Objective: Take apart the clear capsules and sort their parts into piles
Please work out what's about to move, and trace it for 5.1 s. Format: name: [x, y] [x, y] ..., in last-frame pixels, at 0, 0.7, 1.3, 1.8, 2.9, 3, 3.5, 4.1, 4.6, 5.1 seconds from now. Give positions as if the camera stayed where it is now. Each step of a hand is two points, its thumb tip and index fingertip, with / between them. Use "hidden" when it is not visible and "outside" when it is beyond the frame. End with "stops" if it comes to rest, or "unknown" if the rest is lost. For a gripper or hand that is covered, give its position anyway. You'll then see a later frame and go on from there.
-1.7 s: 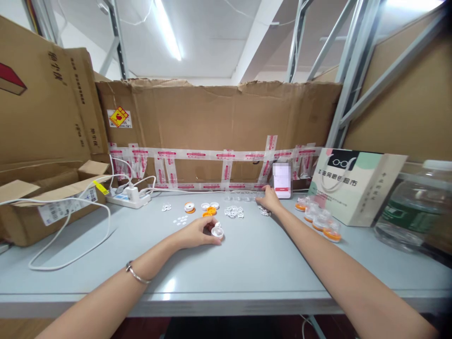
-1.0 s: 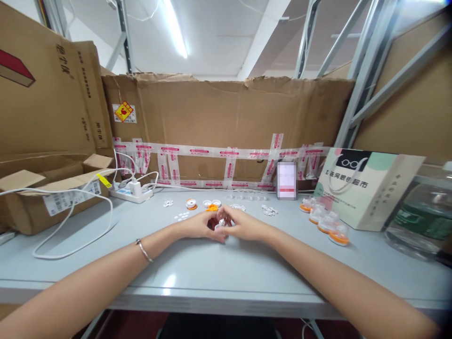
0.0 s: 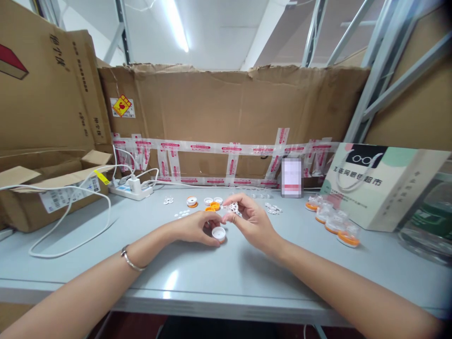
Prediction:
white lens holder stem: [233, 208] [224, 211] [222, 204] [221, 206] [221, 211] stops
left hand: [220, 246]/[224, 231] [219, 210]/[217, 216] [216, 208]/[220, 197] [217, 211]/[225, 203] [220, 216]/[225, 210] [220, 215]/[225, 210] [217, 214]/[225, 209] [217, 213]/[223, 209] stops
right hand: [225, 214]/[225, 207] [220, 219]/[214, 202] [223, 209]/[221, 204] [221, 213]/[222, 208] [225, 210]/[215, 206] [225, 210]/[215, 205] [225, 208]/[215, 205] [224, 205]/[217, 207] [223, 205]/[221, 211] [222, 211]/[223, 216]

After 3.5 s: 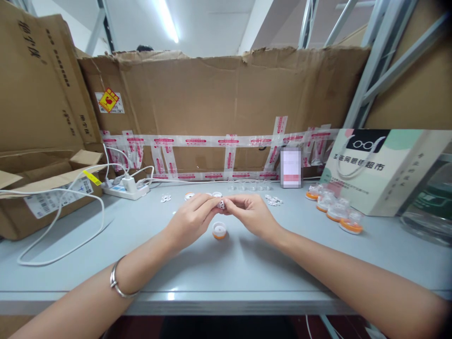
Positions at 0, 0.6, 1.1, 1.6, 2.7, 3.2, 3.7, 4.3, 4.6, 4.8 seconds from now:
white lens holder stem: [221, 204] [221, 204] [219, 202] [218, 204] [215, 207] [199, 203] [198, 201] [217, 205] stops
white perforated basket lid: hidden hidden [221, 202] [220, 204] [221, 208] [235, 193] [238, 197] hidden hidden hidden
left hand: [216, 209]/[224, 203] [216, 208]/[222, 203] [217, 208]/[223, 200] [218, 210]/[221, 201] [216, 213]/[216, 206] [212, 204]/[211, 203] [211, 203]/[216, 198] [218, 209]/[224, 202] [219, 211]/[223, 206] [221, 213]/[224, 206]
right hand: [224, 202]/[214, 200] [223, 199]/[216, 202] [222, 199]/[221, 205] [221, 205]/[222, 210] [221, 209]/[223, 209] [236, 190]/[237, 193] [238, 194]/[242, 196] [218, 208]/[220, 212] stops

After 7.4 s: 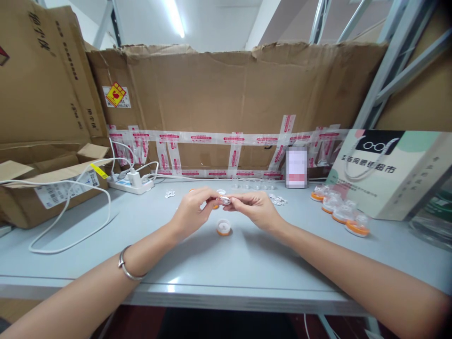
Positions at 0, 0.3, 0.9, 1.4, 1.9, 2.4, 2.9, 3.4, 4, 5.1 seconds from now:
white lens holder stem: [225, 201] [224, 200] [226, 202] [226, 199] [227, 199] [224, 197] [222, 195] [221, 195] [224, 198] [275, 194]
white perforated basket lid: hidden hidden [228, 202] [228, 199] [229, 199] [227, 199] [230, 203] [244, 197] hidden hidden
left hand: [218, 199]/[222, 202] [219, 201]/[222, 202] [223, 204]/[225, 204] [221, 201]/[222, 205] [227, 208]/[225, 198] [224, 203]/[228, 192] [223, 203]/[225, 201] [222, 201]/[224, 198] [220, 200]/[224, 203] [221, 203]/[224, 208]
right hand: [231, 201]/[222, 197] [229, 197]/[223, 195] [229, 196]/[223, 198] [225, 201]/[224, 200] [227, 200]/[234, 203] [226, 199]/[234, 202] [226, 201]/[235, 203] [244, 194]/[245, 197] [228, 201]/[223, 196] [273, 193]/[277, 196]

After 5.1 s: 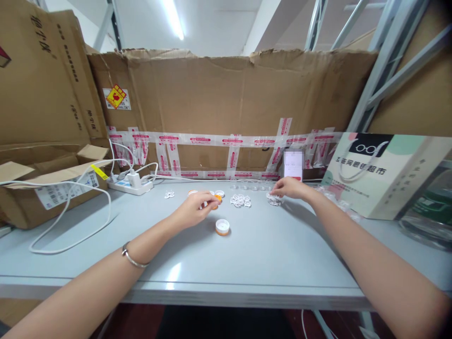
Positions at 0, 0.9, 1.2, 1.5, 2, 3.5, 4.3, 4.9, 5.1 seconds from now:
white round capsule cover: [222, 225] [222, 224] [226, 216] [227, 204] [223, 206] stops
small white gear: hidden hidden hidden [221, 228] [222, 228] [221, 226] [180, 206] hidden hidden
left hand: [220, 203]/[223, 208] [224, 236]/[222, 226] [222, 237]/[223, 227] [221, 237]/[224, 228] [221, 237]/[224, 228] [218, 232]/[215, 232] [174, 208]/[175, 208] [191, 202]/[192, 206] [194, 204]/[195, 207]
right hand: [270, 194]/[275, 197] [221, 236]/[227, 225] [226, 222]/[225, 217] [226, 210]/[224, 202] [224, 210]/[223, 201] [220, 240]/[225, 229] stops

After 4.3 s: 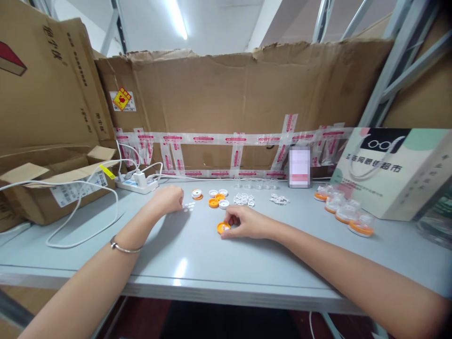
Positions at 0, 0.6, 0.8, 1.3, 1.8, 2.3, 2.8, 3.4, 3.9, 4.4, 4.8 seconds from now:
left hand: [178, 207]/[179, 207] [194, 201]/[195, 205] [197, 202]/[198, 205] [189, 210]/[190, 213] [190, 207]/[186, 212] [192, 201]/[192, 204] [201, 208]/[205, 201] [183, 213]/[187, 208] [191, 216]/[191, 217] [212, 215]/[214, 216] [220, 226]/[225, 218]

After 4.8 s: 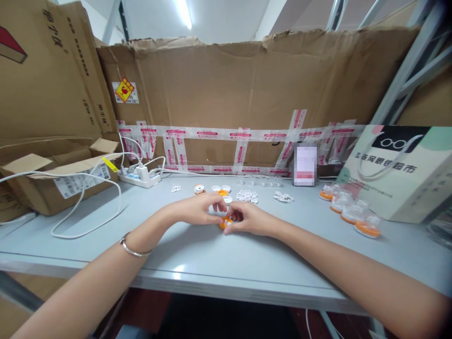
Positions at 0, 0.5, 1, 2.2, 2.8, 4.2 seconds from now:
small white gear: [228, 222] [226, 223] [224, 220] [221, 193] [167, 209] hidden
left hand: [222, 223]/[228, 216] [227, 230]/[224, 221] [224, 228]/[222, 220] [226, 196]/[223, 197] [168, 205]/[168, 208] [221, 220]/[217, 223]
right hand: [224, 235]/[228, 222] [226, 227]/[230, 219] [226, 222]/[228, 225] [225, 194]/[223, 195] [223, 229]/[222, 214] [221, 229]/[224, 223]

